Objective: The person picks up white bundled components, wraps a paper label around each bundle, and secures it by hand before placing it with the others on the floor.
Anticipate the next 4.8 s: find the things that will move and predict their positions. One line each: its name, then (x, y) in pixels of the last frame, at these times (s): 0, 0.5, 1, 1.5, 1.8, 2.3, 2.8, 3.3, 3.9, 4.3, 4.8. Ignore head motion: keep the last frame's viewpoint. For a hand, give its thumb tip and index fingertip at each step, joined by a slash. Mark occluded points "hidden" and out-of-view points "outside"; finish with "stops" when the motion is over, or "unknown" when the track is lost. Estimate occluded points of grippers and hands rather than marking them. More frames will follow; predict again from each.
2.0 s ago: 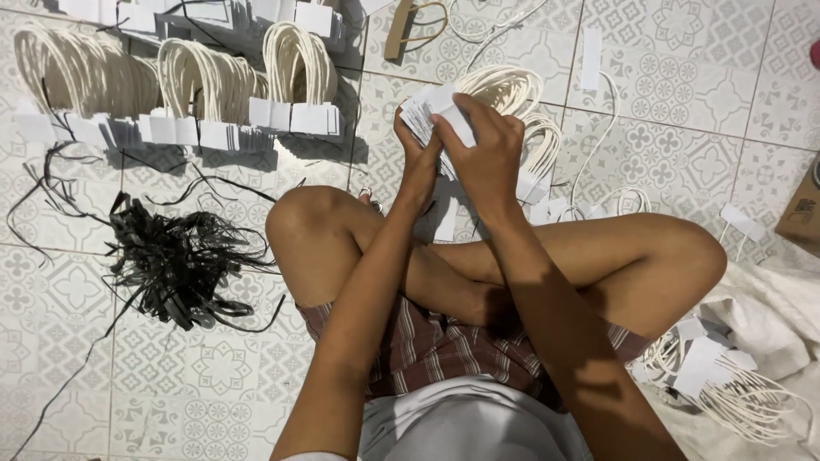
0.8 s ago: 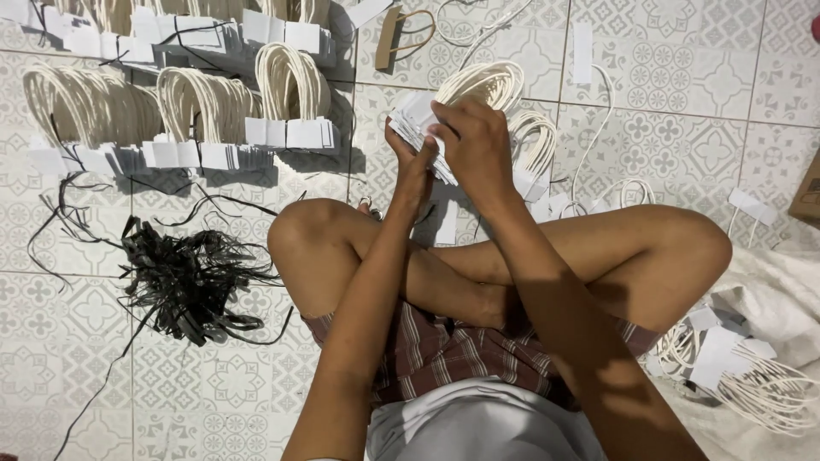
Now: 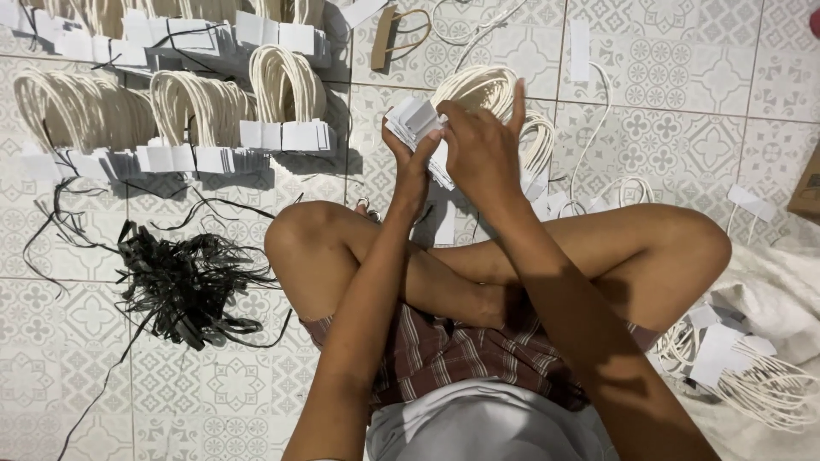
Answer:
large bundle of white cord handles with paper tabs: (454, 113) (447, 116) (441, 116) (421, 123) (418, 123) (417, 118) (418, 125) (416, 136) (414, 144) (407, 138) (401, 135)
small bunch of white cord handles with paper tabs: (533, 151) (533, 151) (533, 151) (533, 151) (527, 141) (521, 138) (520, 147) (531, 157) (539, 173) (545, 164) (570, 145)
left hand: (434, 137)/(392, 111) (425, 125)/(382, 111) (423, 132)/(377, 120) (409, 123)/(354, 122) (406, 121)/(349, 123) (406, 116)/(353, 118) (409, 122)/(353, 119) (408, 141)/(346, 134) (407, 151)/(343, 140) (398, 141)/(338, 133) (391, 143)/(333, 138)
right hand: (449, 128)/(444, 109) (432, 134)/(423, 95) (455, 119)/(434, 97) (544, 139)/(543, 119) (494, 183)/(506, 149) (499, 182)/(496, 152) (498, 186)/(494, 155) (505, 184)/(505, 154) (505, 167)/(520, 138) (525, 141)/(529, 118) (560, 124)/(554, 111)

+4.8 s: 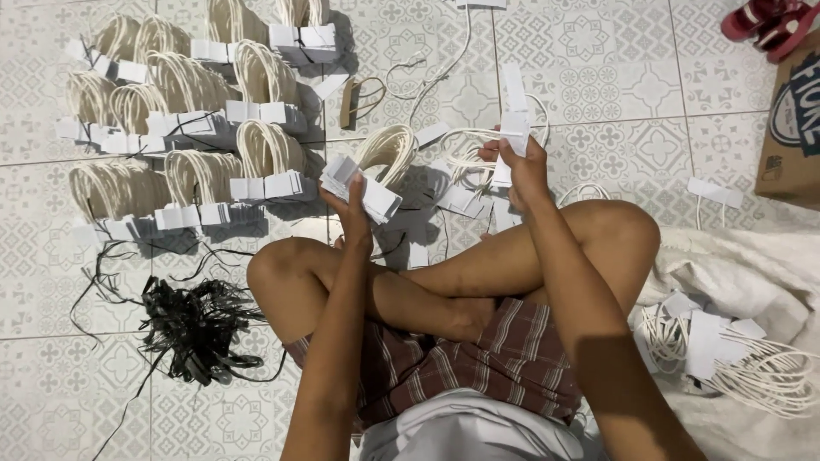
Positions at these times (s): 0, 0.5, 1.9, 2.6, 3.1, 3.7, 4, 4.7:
large bundle of white cord handles with paper tabs: (374, 172) (373, 173) (377, 173) (382, 166) (391, 155) (392, 145) (380, 145) (392, 143)
small bunch of white cord handles with paper tabs: (497, 150) (492, 151) (494, 160) (501, 159) (450, 129) (326, 132) (327, 130) hidden
left hand: (362, 177)/(322, 183) (359, 176)/(322, 182) (363, 177)/(327, 183) (369, 169)/(334, 176) (374, 158)/(343, 160) (375, 157)/(353, 155) (364, 155)/(351, 154) (373, 160)/(358, 155)
right hand: (505, 140)/(500, 131) (503, 140)/(497, 140) (504, 139)/(497, 132) (501, 159)/(514, 124) (463, 152)/(472, 105) (368, 168)/(354, 137) stops

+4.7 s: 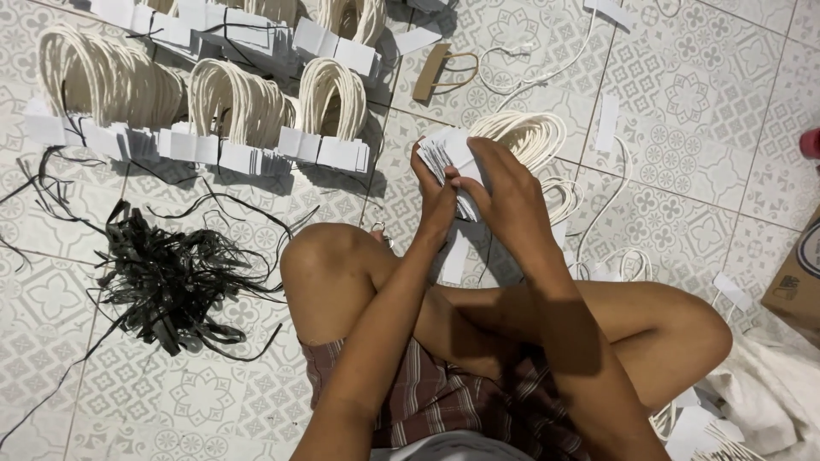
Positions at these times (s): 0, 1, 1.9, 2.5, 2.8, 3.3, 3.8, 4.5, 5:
large bundle of white cord handles with paper tabs: (489, 156) (487, 155) (488, 153) (490, 164) (499, 172) (498, 178) (497, 181) (500, 194) (492, 189)
left hand: (451, 161)/(418, 140) (443, 161)/(415, 143) (447, 165)/(421, 150) (471, 172)/(421, 147) (487, 179)/(436, 139) (480, 191)/(436, 146) (473, 194)/(434, 149) (486, 196)/(432, 152) (500, 201)/(433, 158)
right hand: (457, 181)/(470, 141) (456, 177)/(463, 143) (446, 183)/(458, 155) (477, 179)/(495, 174) (463, 188)/(498, 185) (457, 174)/(496, 214) (456, 175)/(491, 222) (494, 208)/(508, 200) (501, 228)/(498, 207)

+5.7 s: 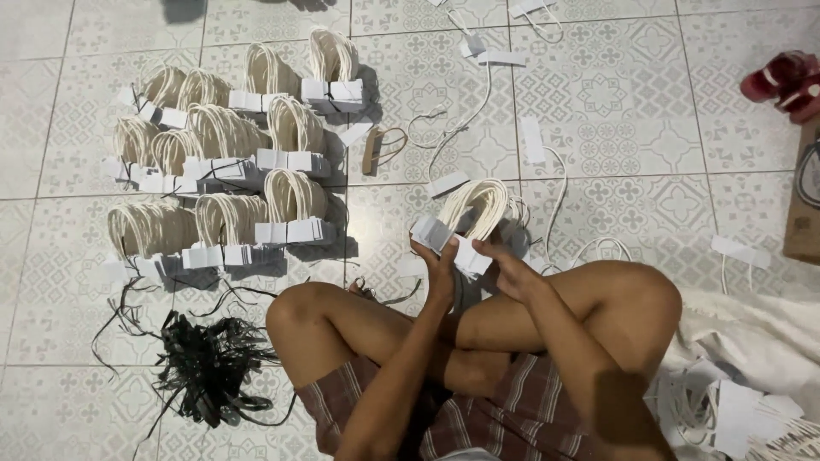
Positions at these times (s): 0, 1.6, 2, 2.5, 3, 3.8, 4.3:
large bundle of white cord handles with paper tabs: (466, 225) (462, 243) (459, 249) (477, 233) (474, 229) (431, 219) (403, 215)
small bunch of white cord handles with paper tabs: (515, 218) (515, 218) (515, 218) (515, 218) (515, 218) (515, 218) (498, 231)
left hand: (457, 235)/(410, 233) (379, 218)/(401, 208) (406, 227)/(433, 224) (451, 255)/(411, 220) (468, 249)/(420, 212) (422, 230)/(380, 215) (397, 222)/(357, 222)
right hand: (466, 237)/(476, 239) (458, 280)/(498, 204) (455, 291)/(487, 212) (466, 263)/(490, 217) (467, 267)/(473, 239) (456, 263)/(483, 220) (488, 269)/(493, 242)

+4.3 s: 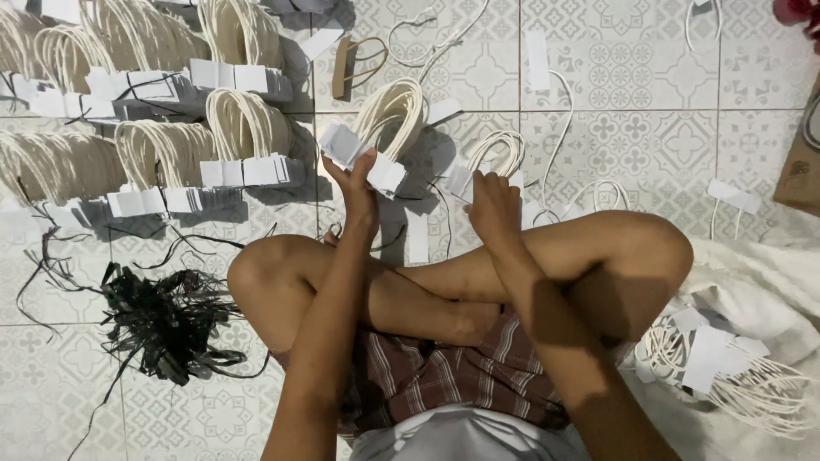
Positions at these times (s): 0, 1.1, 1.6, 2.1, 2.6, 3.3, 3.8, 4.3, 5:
large bundle of white cord handles with paper tabs: (378, 138) (380, 139) (379, 139) (394, 148) stops
left hand: (371, 148)/(321, 145) (374, 149)/(325, 141) (371, 151)/(323, 144) (389, 158)/(336, 142) stops
right hand: (470, 204)/(478, 175) (461, 196)/(474, 163) (464, 191)/(478, 151) (458, 183)/(486, 137) (474, 170)/(468, 155) (471, 181)/(462, 158) (474, 172)/(472, 151) (478, 185)/(464, 162) (475, 186)/(457, 171)

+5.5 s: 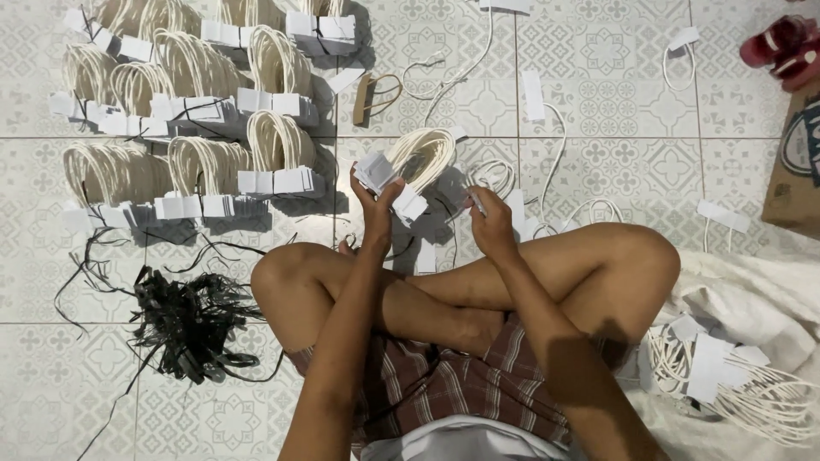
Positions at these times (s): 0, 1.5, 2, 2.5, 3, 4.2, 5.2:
large bundle of white cord handles with paper tabs: (407, 172) (410, 172) (411, 173) (414, 173) (415, 173) (418, 172) (431, 149)
small bunch of white cord handles with paper tabs: (486, 186) (487, 189) (488, 190) (490, 192) (491, 190) (496, 184) (435, 144)
left hand: (403, 179)/(354, 163) (405, 181)/(358, 165) (406, 181)/(359, 165) (406, 181)/(361, 165) (408, 181)/(361, 166) (409, 179)/(365, 164) (413, 169)/(387, 158)
right hand: (476, 206)/(462, 193) (478, 214)/(462, 199) (476, 219)/(462, 207) (476, 213)/(463, 206) (482, 207)/(468, 199) (481, 190)/(497, 158) (400, 172)/(401, 142)

